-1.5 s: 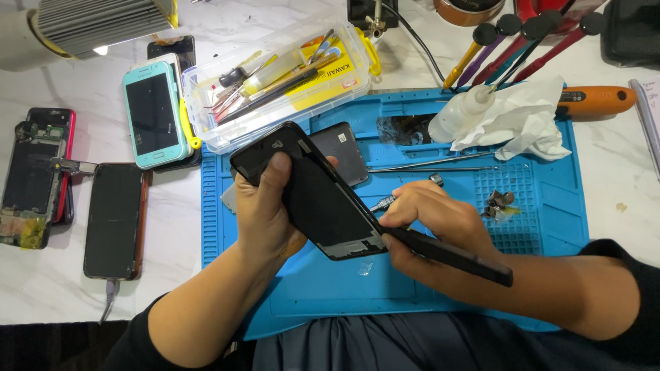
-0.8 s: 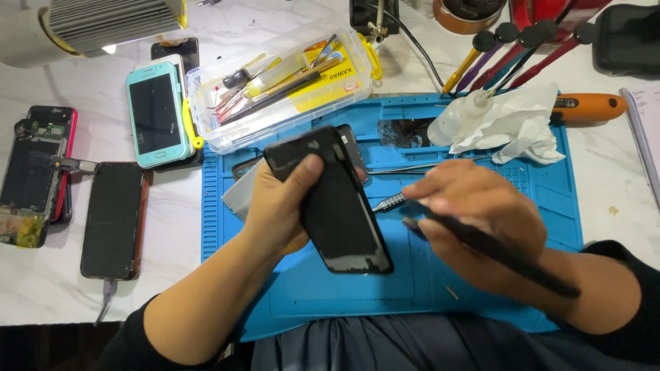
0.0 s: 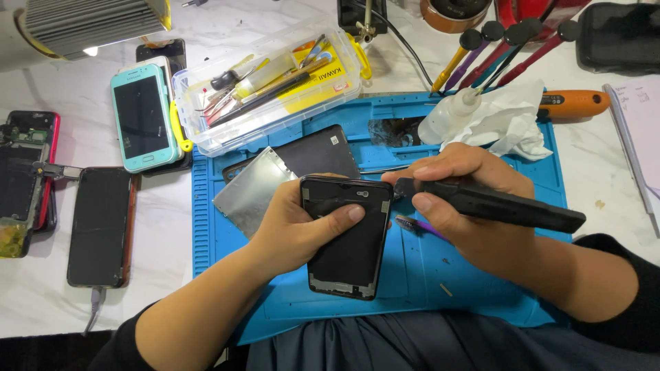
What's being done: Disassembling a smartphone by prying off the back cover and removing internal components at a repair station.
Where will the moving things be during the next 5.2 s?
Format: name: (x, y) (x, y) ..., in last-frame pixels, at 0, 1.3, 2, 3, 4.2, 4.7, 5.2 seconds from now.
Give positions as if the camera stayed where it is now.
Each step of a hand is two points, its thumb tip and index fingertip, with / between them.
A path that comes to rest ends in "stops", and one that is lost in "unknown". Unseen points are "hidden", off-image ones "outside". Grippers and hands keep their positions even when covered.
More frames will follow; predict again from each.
black smartphone body: (345, 237) (350, 257) (341, 265) (419, 275) (356, 275) (374, 261) (361, 267)
black utility knife: (487, 203) (492, 210) (464, 179) (602, 267) (526, 236) (504, 186) (527, 243)
left hand: (360, 212)/(364, 196) (334, 229)/(374, 214) (314, 198)/(391, 199) (398, 257)/(460, 255) (327, 223)/(446, 214) (373, 197)/(441, 221) (341, 193)/(449, 205)
right hand: (420, 194)/(421, 178) (418, 206)/(415, 188) (420, 201)/(405, 190) (496, 287)/(511, 260) (408, 236)/(415, 228) (427, 220)/(427, 203) (418, 249)/(425, 231)

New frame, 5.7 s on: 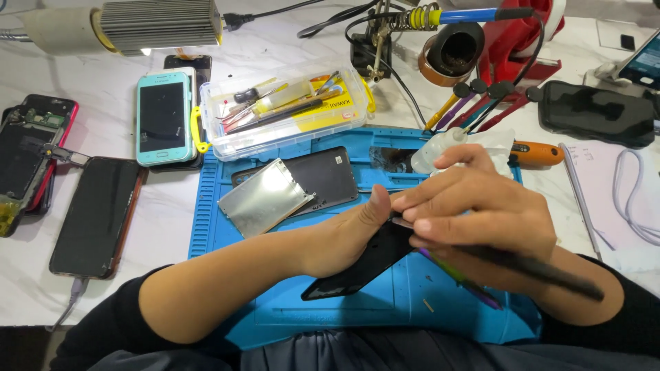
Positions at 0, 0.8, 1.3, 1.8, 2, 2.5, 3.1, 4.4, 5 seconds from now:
black smartphone body: (371, 260) (388, 263) (390, 265) (378, 266) (380, 263) (399, 266) (405, 202) (400, 208) (397, 199)
black utility knife: (505, 261) (499, 190) (474, 175) (489, 186) (495, 199) (492, 223) (534, 216) (513, 279) (481, 282)
left hand: (378, 189)/(447, 217) (388, 199)/(451, 210) (389, 192)/(442, 169) (402, 194)/(446, 190) (397, 186)/(447, 178) (420, 267)/(435, 189) (426, 260)/(404, 158) (421, 272)/(413, 172) (416, 256)/(407, 156)
right hand: (417, 236)/(417, 234) (425, 219)/(430, 207) (423, 210)/(418, 198) (426, 217)/(424, 203) (428, 212)/(432, 193) (426, 199)/(431, 189) (462, 200)/(476, 182) (444, 255)/(462, 251) (419, 255)/(428, 252)

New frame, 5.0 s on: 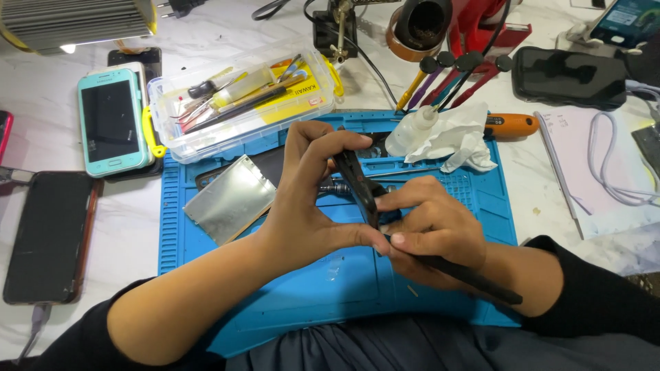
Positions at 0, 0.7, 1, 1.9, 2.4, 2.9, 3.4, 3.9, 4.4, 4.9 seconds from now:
black smartphone body: (359, 191) (363, 186) (359, 180) (352, 179) (351, 175) (347, 170) (343, 171) (342, 168) (343, 169) (349, 178)
black utility knife: (454, 270) (451, 291) (459, 246) (441, 268) (440, 269) (454, 227) (452, 216) (443, 223) (428, 267) (472, 211)
left hand: (384, 250)/(366, 143) (385, 221)/(365, 135) (374, 206)/(350, 122) (370, 207)/(345, 117) (364, 208)/(343, 120) (354, 175)/(326, 104) (350, 175)/(323, 102) (339, 163)/(311, 99) (343, 166)/(312, 99) (363, 196)/(333, 106)
right hand: (390, 246)/(397, 243) (389, 254)/(398, 251) (392, 233)/(400, 229) (378, 238)/(389, 234) (380, 240)/(387, 240) (390, 217)/(398, 209) (392, 211)/(394, 203) (384, 221)/(388, 215) (378, 231)/(387, 236) (410, 216)/(408, 209)

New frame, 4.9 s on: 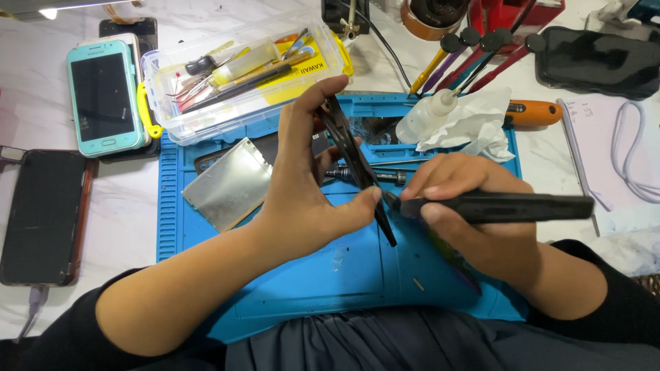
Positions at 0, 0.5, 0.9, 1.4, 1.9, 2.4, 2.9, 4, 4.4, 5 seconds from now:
black smartphone body: (359, 167) (384, 185) (386, 187) (388, 187) (392, 176) (406, 201) (397, 221) (397, 261) (385, 255) (384, 251)
black utility knife: (493, 207) (511, 249) (513, 274) (498, 300) (522, 240) (522, 240) (494, 184) (476, 219) (454, 193) (441, 178)
left hand: (373, 187)/(344, 85) (411, 235)/(388, 125) (413, 238)/(394, 128) (418, 240)/(397, 127) (419, 228)/(400, 112) (426, 234)/(411, 106) (401, 219)/(403, 118) (401, 256)/(440, 205) (392, 241)/(408, 234) (357, 156)/(369, 144)
right hand: (422, 210)/(421, 203) (435, 243)/(457, 225) (429, 246)/(448, 240) (418, 258)/(438, 254) (437, 227)/(457, 211) (449, 234)/(466, 211) (463, 162)/(437, 131) (429, 221)/(406, 210) (409, 197)/(403, 201) (402, 185)/(396, 190)

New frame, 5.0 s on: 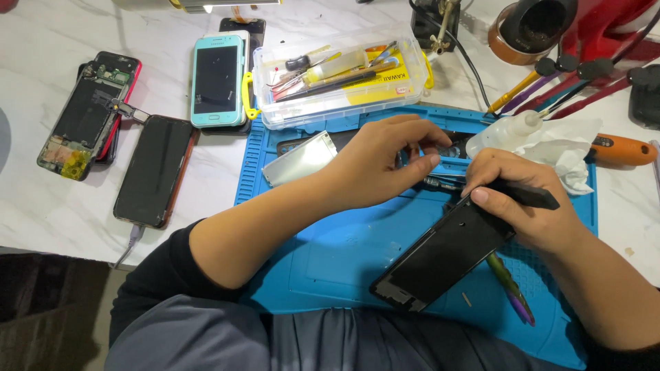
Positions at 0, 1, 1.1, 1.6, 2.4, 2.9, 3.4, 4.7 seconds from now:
black smartphone body: (443, 254) (464, 255) (467, 257) (461, 263) (455, 258) (430, 245) (419, 239) (408, 237)
black utility knife: (516, 193) (529, 196) (535, 199) (531, 202) (520, 203) (500, 198) (489, 192) (482, 187)
blue wire with SIM ejector pin: hidden outside outside outside outside (307, 77) (317, 117) (303, 114)
left hand: (436, 158)/(449, 149) outside outside outside (360, 82)/(361, 106) (386, 161)/(384, 155) (397, 200)/(401, 195) (389, 185)/(391, 184)
right hand: (473, 193)/(465, 198) (487, 190)/(477, 199) (488, 193)/(478, 202) (482, 197)/(469, 202) (472, 195)/(463, 203) (454, 199)/(445, 201) (445, 194)/(438, 196) (443, 193)/(436, 184)

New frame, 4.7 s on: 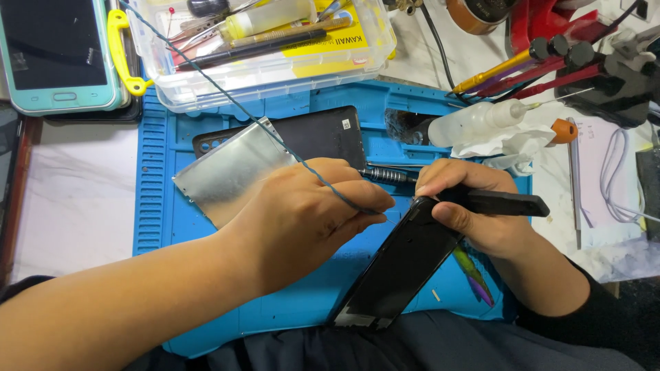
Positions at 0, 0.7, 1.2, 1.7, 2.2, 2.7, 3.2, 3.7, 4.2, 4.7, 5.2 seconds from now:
black smartphone body: (398, 265) (393, 271) (393, 273) (391, 268) (390, 269) (383, 277) (379, 279) (371, 287) (370, 289) (371, 289) (376, 281)
black utility knife: (485, 203) (475, 203) (472, 205) (485, 204) (485, 210) (463, 220) (450, 217) (420, 230) (413, 231) (418, 229) (430, 228)
blue wire with SIM ejector pin: (253, 120) (254, 128) (258, 130) (195, 5) hidden hidden hidden hidden hidden hidden hidden
left hand: (383, 213)/(384, 209) (377, 220)/(381, 230) (378, 224)/(379, 233) (261, 27)/(245, 29) (386, 218)/(394, 186) (375, 230)/(385, 194) (370, 235)/(375, 193) (356, 240)/(360, 214) (356, 245)/(368, 217) (347, 243)/(357, 213) (322, 223)/(330, 208)
right hand: (438, 209)/(424, 195) (417, 209)/(410, 203) (412, 211)/(406, 205) (422, 204)/(415, 198) (420, 212)/(416, 204) (401, 221)/(405, 213) (393, 221)/(399, 217) (378, 232)/(381, 221) (375, 232)/(382, 228) (377, 233)/(379, 222) (394, 228)/(396, 219)

